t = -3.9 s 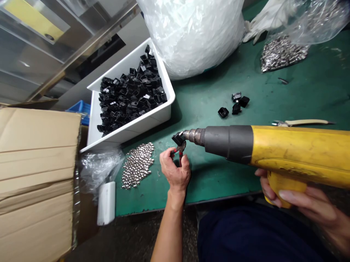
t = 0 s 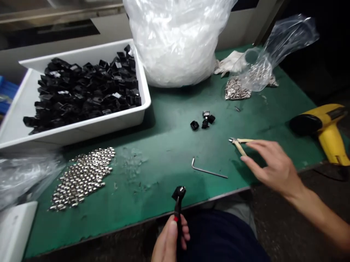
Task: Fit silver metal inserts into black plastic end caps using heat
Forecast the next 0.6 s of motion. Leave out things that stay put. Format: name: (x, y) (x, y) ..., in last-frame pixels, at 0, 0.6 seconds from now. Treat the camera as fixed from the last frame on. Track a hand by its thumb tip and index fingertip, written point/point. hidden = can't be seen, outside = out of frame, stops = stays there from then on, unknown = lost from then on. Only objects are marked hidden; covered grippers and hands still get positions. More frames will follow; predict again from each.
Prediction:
left hand: (174, 219)/(184, 225) (171, 222)/(186, 217)
right hand: (245, 161)/(246, 146) (208, 176)/(208, 174)

